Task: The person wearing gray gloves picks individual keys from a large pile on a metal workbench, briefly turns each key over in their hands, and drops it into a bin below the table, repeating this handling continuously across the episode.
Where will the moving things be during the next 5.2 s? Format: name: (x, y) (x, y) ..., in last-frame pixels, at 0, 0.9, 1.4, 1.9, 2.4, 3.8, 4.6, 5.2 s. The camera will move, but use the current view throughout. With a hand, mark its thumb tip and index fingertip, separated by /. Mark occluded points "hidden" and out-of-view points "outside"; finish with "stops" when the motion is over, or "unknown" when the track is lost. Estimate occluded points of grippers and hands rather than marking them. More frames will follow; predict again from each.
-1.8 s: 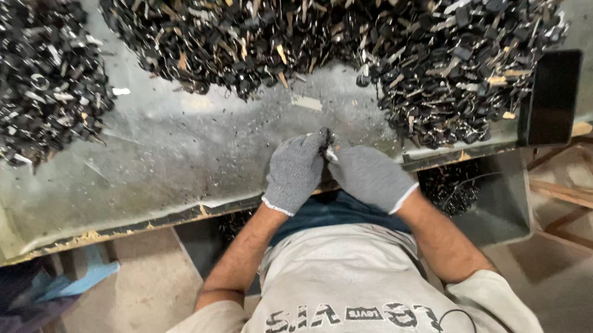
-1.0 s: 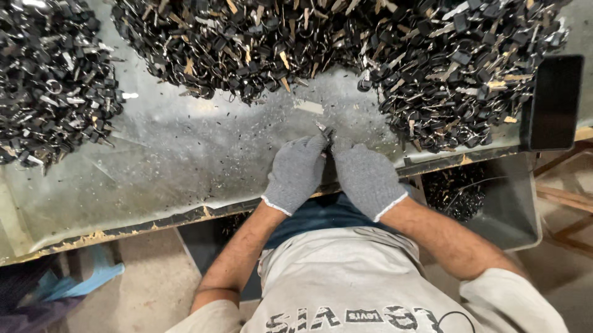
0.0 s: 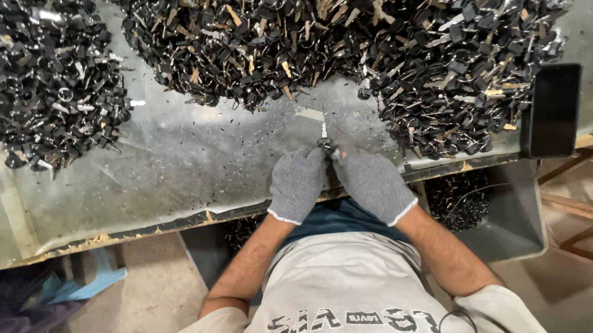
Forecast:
small metal scraping tool: (335, 155) (340, 168) (356, 152) (344, 157) (342, 153) (349, 154) (351, 154) (345, 148)
black-headed keys on a ring: (325, 143) (334, 150) (343, 142) (335, 140) (337, 140) hidden hidden hidden
black-headed keys on a ring: (365, 92) (365, 92) (365, 92) (365, 92) (365, 92) (363, 93) (337, 129) (340, 124)
left hand: (320, 165)/(318, 156) (321, 151)/(336, 132) (330, 154)/(328, 138) (327, 157)/(327, 148) (330, 162)/(329, 156) (357, 100)/(357, 87) (324, 140)/(322, 118) (328, 142)/(329, 121)
right hand: (338, 165)/(347, 158) (339, 178)/(349, 161) (352, 163)/(362, 156) (350, 160)/(358, 150) (336, 169)/(343, 163) (348, 167)/(359, 144) (347, 166)/(359, 154) (354, 149)/(355, 141)

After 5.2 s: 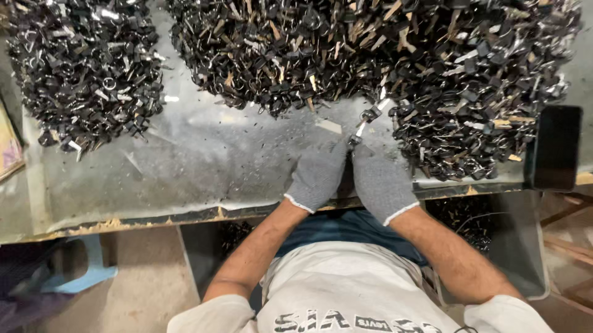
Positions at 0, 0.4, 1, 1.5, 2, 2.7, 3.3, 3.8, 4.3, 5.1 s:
small metal scraping tool: (356, 164) (353, 161) (353, 166) (353, 170) (357, 165) (368, 169) (363, 158) (352, 150) (352, 167) (355, 164)
black-headed keys on a ring: (354, 141) (352, 146) (347, 148) (347, 155) (354, 155) (353, 146) (350, 146) (347, 148) (347, 152) (352, 153)
left hand: (341, 157)/(344, 137) (340, 164)/(342, 145) (335, 166)/(341, 154) (338, 171)/(335, 166) (344, 174)/(340, 170) (337, 154)/(336, 139) (337, 166)/(339, 151) (339, 159)/(341, 150) (338, 166)/(336, 160) (342, 171)/(339, 166)
right hand: (364, 166)/(367, 159) (359, 171)/(368, 163) (354, 178)/(358, 174) (361, 184)/(373, 180) (359, 176)/(365, 171) (363, 177)/(374, 176) (356, 168)/(366, 164) (363, 159)/(368, 156) (360, 178)/(369, 174) (359, 170)/(371, 161)

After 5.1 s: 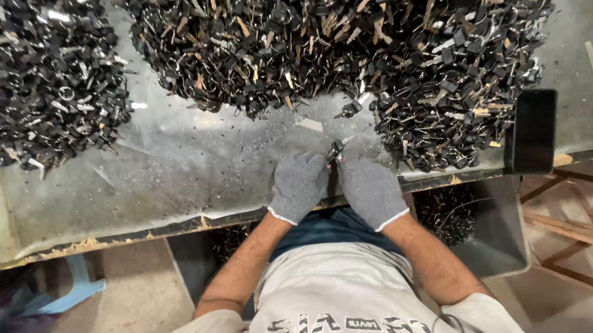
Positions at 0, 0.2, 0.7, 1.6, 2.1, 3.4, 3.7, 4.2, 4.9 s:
small metal scraping tool: (339, 159) (342, 166) (344, 170) (338, 160) hidden (344, 150) (343, 162) (337, 169) (328, 179)
black-headed keys on a ring: (350, 109) (350, 109) (344, 111) (333, 143) (333, 140) (329, 145) (335, 154) (329, 153) (327, 158)
left hand: (327, 168)/(323, 163) (281, 180)/(277, 183) (341, 121)/(335, 100) (319, 161)/(321, 146) (323, 158)/(326, 141) (320, 161)/(319, 145) (321, 165)/(324, 150) (319, 168)/(326, 156) (321, 152)/(336, 133)
right hand: (344, 165)/(355, 155) (344, 176)/(354, 167) (347, 182)/(357, 162) (334, 171)/(343, 167) (345, 169)/(349, 155) (337, 159)/(345, 158) (343, 175)/(353, 167) (333, 182)/(337, 179) (333, 193)/(343, 186)

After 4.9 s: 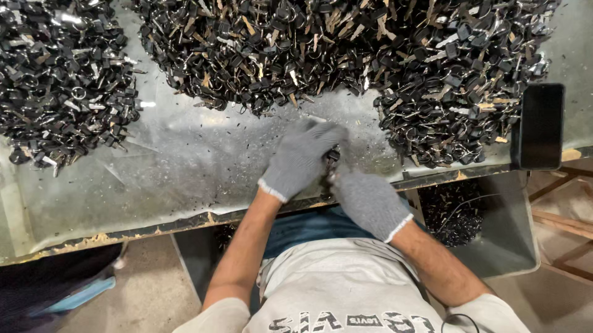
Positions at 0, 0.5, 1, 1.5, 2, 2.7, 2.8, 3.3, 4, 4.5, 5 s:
small metal scraping tool: (333, 178) (344, 160) (350, 153) (351, 159) (352, 165) (352, 170) (352, 164) (375, 203) (368, 205) (350, 153) (339, 181)
black-headed keys on a ring: (332, 155) (338, 151) (339, 148) (337, 144) (340, 150) hidden hidden hidden hidden hidden hidden
left hand: (326, 150)/(341, 131) (326, 156)/(325, 147) (326, 161)/(329, 145) (324, 160)/(333, 147) (326, 165)/(324, 152) (265, 201)/(266, 185) (289, 196)/(297, 179) (336, 194)/(336, 179) (311, 187)/(310, 172) (263, 196)/(283, 204) (327, 156)/(321, 140)
right hand: (337, 191)/(348, 185) (344, 172)/(353, 168) (351, 166)/(355, 166) (351, 169)/(351, 159) (352, 178)/(363, 168) (348, 181)/(364, 183) (348, 177)/(359, 176) (363, 209)/(367, 198) (358, 213)/(365, 203) (338, 158)/(335, 158) (334, 191)/(330, 171)

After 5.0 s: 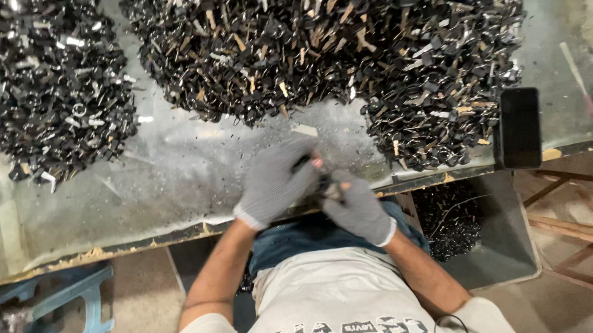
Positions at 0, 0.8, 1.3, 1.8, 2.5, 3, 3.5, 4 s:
small metal scraping tool: (333, 190) (371, 179) (336, 203) (333, 168) (332, 167) (331, 166) (320, 183) hidden
black-headed keys on a ring: hidden (348, 148) (343, 169) (328, 156) (329, 152) (327, 157) (331, 163) (335, 150)
left hand: (318, 163)/(313, 148) (327, 160)/(336, 134) (346, 174)/(341, 160) (319, 173)/(321, 157) (321, 168)/(317, 153) (321, 170)/(320, 158) (330, 149)/(340, 130) (320, 168)/(321, 153)
right hand: (329, 199)/(324, 179) (355, 181)/(362, 167) (337, 207)/(347, 198) (329, 177)/(337, 155) (345, 177)/(346, 163) (335, 179)/(342, 173) (321, 197)/(331, 189) (342, 174)/(347, 165)

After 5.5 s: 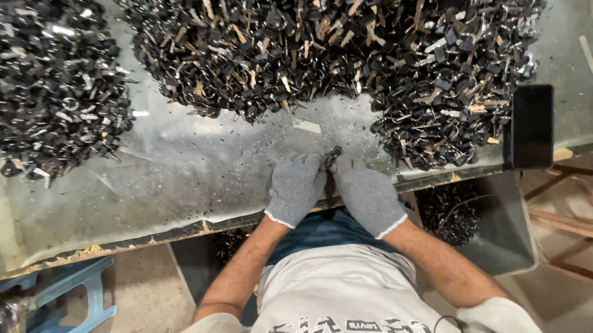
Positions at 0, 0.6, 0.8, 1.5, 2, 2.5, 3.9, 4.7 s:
small metal scraping tool: hidden (347, 169) (344, 169) (334, 168) (333, 171) (343, 175) (349, 163) hidden
left hand: (321, 172)/(320, 161) (310, 161)/(300, 145) (339, 166)/(328, 152) (324, 176)/(321, 168) (323, 178)/(321, 176) (318, 182)/(320, 173) (325, 163)/(324, 149) (327, 167)/(329, 156)
right hand: (347, 172)/(351, 164) (347, 180)/(358, 173) (345, 196)/(350, 170) (343, 177)/(352, 169) (342, 177)/(349, 173) (346, 186)/(359, 179) (346, 174)/(356, 164) (354, 174)/(359, 165)

